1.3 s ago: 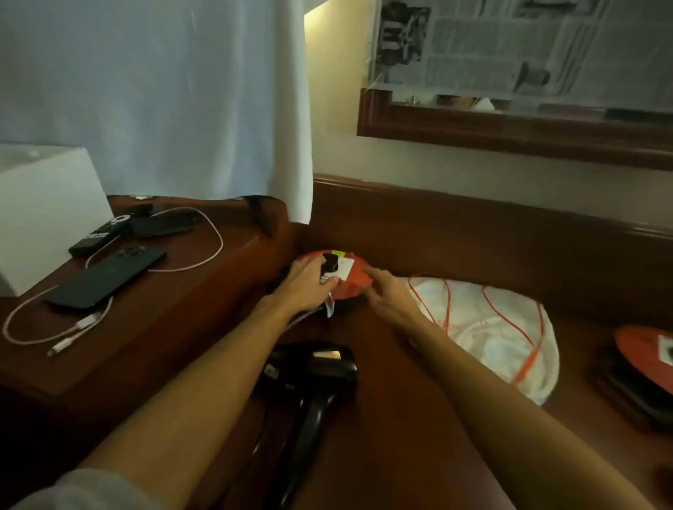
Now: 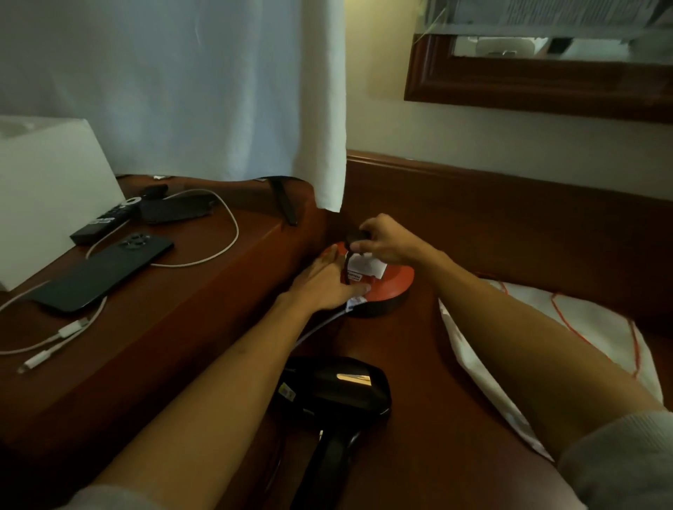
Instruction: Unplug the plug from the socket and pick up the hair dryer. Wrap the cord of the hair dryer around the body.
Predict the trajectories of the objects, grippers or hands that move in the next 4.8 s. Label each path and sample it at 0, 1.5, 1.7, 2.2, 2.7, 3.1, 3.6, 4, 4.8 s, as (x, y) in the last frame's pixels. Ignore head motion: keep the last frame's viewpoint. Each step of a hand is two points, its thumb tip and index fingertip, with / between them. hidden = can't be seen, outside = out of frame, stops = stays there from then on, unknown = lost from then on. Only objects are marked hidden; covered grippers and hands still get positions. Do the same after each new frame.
black hair dryer: (336, 405) (479, 364) (501, 331) (489, 326) (472, 429) (449, 490) (463, 481) (448, 433) (439, 476)
black power plug with cord: (356, 239) hidden hidden (408, 315) stops
left hand: (372, 284)/(350, 246) outside (440, 487)/outside outside outside/(508, 469) outside/(523, 509) outside/(501, 470) (482, 449)/(467, 444) (479, 502)/(471, 475)
right hand: (354, 248)/(360, 248) (449, 438)/(435, 423) (503, 422)/(461, 393) (514, 388)/(506, 358) (504, 498)/(480, 469) outside outside outside (505, 447)/(522, 477)

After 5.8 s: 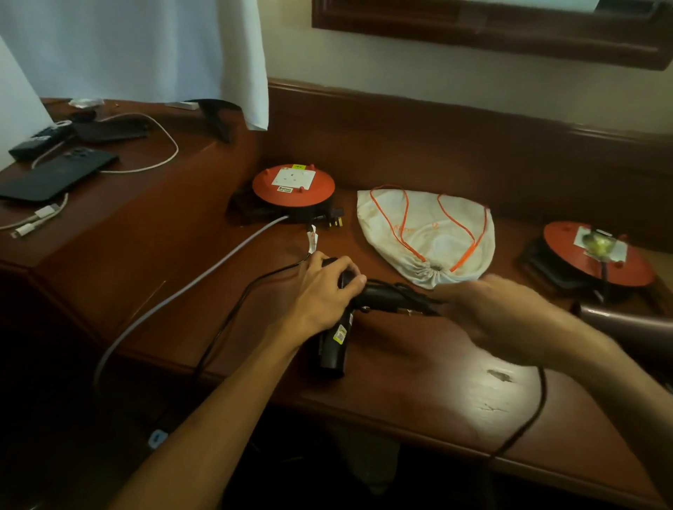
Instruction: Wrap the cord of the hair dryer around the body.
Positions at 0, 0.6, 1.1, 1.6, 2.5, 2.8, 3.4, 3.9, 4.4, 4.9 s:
black hair dryer: (355, 298) (345, 301) (342, 300) (347, 313) (341, 303) (342, 304) (346, 314) (343, 304) (338, 304) (341, 314)
left hand: (362, 275)/(359, 276) (359, 272)/(369, 260) (344, 280)/(348, 276) (365, 295)/(363, 290) (347, 282)/(345, 277) (348, 285)/(339, 283) (358, 296)/(352, 285) (345, 287)/(341, 282) (337, 291)/(331, 283) (350, 297)/(343, 295)
right hand: (438, 310)/(422, 311) (360, 306)/(347, 311) (385, 319)/(370, 309) (387, 286)/(390, 299) (376, 367)/(343, 325) (410, 347)/(364, 323) (375, 298)/(384, 308) (368, 342)/(355, 314) (385, 326)/(364, 315) (367, 281)/(386, 300)

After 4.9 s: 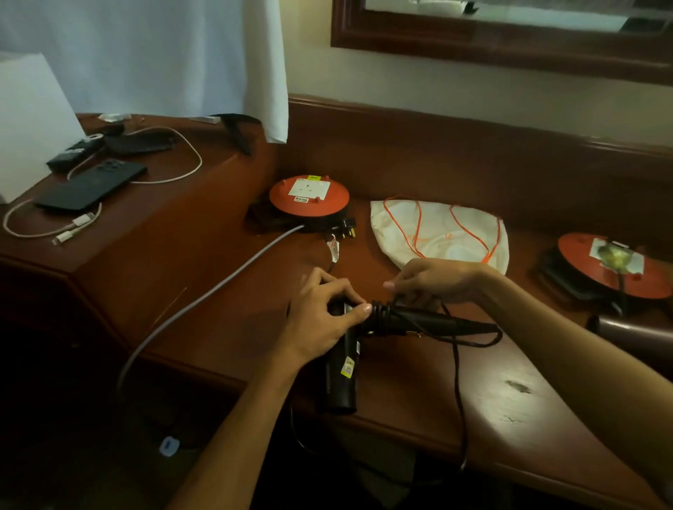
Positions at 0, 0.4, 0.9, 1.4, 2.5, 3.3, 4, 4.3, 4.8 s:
black hair dryer: (360, 322) (386, 320) (391, 326) (377, 334) (342, 313) (345, 324) (350, 327) (350, 318) (345, 307)
left hand: (368, 306)/(362, 303) (387, 296)/(384, 289) (398, 305)/(397, 295) (395, 327)/(392, 313) (362, 311)/(363, 287) (376, 326)/(382, 299) (384, 320)/(398, 301) (380, 309)/(379, 283) (371, 304)/(362, 282)
right hand: (385, 290)/(404, 308) (401, 312)/(398, 315) (423, 302)/(421, 310) (413, 309)/(390, 307) (392, 322)/(399, 330) (394, 296)/(413, 307) (428, 330)/(417, 344) (431, 290)/(457, 300) (404, 339)/(387, 335)

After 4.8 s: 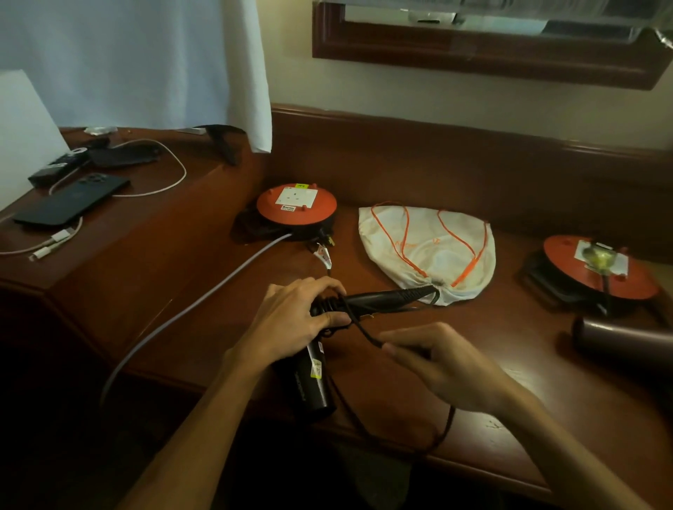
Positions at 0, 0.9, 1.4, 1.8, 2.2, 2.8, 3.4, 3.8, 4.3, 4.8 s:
black hair dryer: (328, 315) (314, 336) (321, 339) (316, 325) (308, 324) (301, 344) (290, 328) (282, 325) (294, 344) (292, 334)
black power plug with cord: (322, 240) (322, 240) (322, 240) (319, 238) (333, 231) (335, 207) (348, 215) (374, 228) (403, 228) (394, 265)
left hand: (353, 312)/(345, 290) (346, 338)/(336, 305) (349, 324)/(351, 302) (331, 309)/(334, 298) (339, 312)/(328, 299) (341, 359)/(332, 303) (317, 304)/(317, 292) (321, 315)/(312, 296) (337, 344)/(326, 295) (317, 308)/(320, 297)
right hand: (385, 348)/(369, 343) (357, 323)/(386, 323) (370, 301)/(386, 311) (367, 354)/(354, 360) (351, 360)/(327, 348) (345, 325)/(347, 326) (335, 309)/(328, 325) (329, 344)/(325, 346) (326, 318)/(357, 312) (329, 321)/(323, 326)

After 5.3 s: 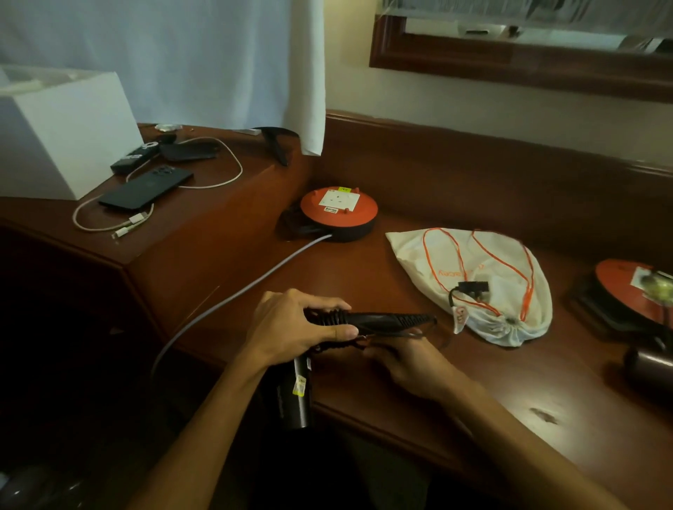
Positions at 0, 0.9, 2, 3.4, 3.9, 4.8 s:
black hair dryer: (324, 326) (328, 325) (347, 343) (336, 321) (344, 316) (346, 312)
black power plug with cord: (473, 289) (477, 307) hidden (414, 306) (413, 300) (417, 287)
left hand: (359, 329)/(350, 302) (373, 315)/(369, 292) (392, 355)/(369, 281) (372, 286)/(361, 267) (385, 300)/(366, 273) (390, 297)/(372, 273)
right hand: (369, 348)/(362, 345) (366, 304)/(374, 316) (367, 307)/(385, 311) (437, 290)/(408, 302) (426, 284)/(410, 288) (432, 281)/(428, 284)

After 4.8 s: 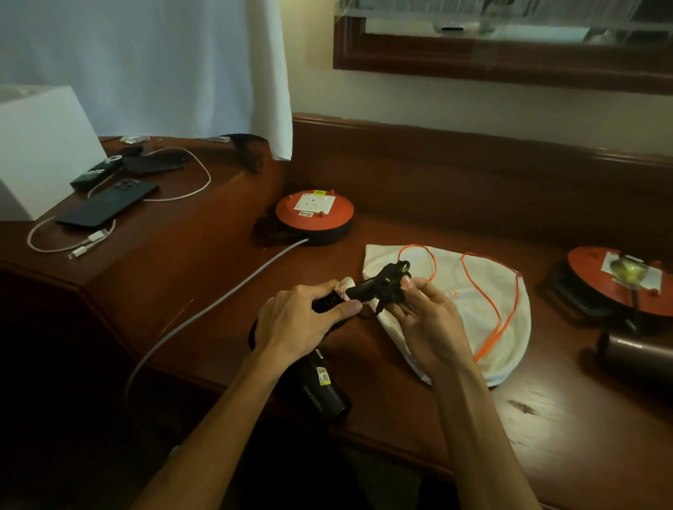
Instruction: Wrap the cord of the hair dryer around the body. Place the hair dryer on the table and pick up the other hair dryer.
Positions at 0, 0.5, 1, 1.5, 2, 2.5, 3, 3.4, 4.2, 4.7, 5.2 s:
black hair dryer: (321, 318) (315, 324) (295, 314) (320, 293) (310, 280) (327, 260) (318, 268) stops
black power plug with cord: (390, 287) (389, 305) (373, 348) (313, 377) (303, 358) (293, 341) (284, 324) (284, 324) hidden hidden hidden
white bag with orange drawstrings: (461, 305) (461, 305) (461, 305) (461, 305) (461, 305) (461, 305) (454, 297) (457, 276) (435, 268) stops
left hand: (360, 300)/(343, 277) (357, 310)/(336, 302) (285, 331)/(257, 291) (291, 291)/(295, 261) (320, 337)/(327, 291) (333, 314)/(336, 271) (433, 318)/(420, 296) (445, 281)/(429, 264) (663, 285)/(634, 250) (650, 289)/(626, 250) (634, 296)/(618, 250)
right hand: (402, 281)/(398, 284) (377, 316)/(385, 285) (346, 366)/(365, 338) (312, 389)/(338, 372) (321, 275)/(322, 250) (341, 259)/(347, 240) (463, 329)/(478, 313) (485, 291)/(500, 276) outside/(668, 273) (665, 282)/(653, 269) (654, 263)/(653, 262)

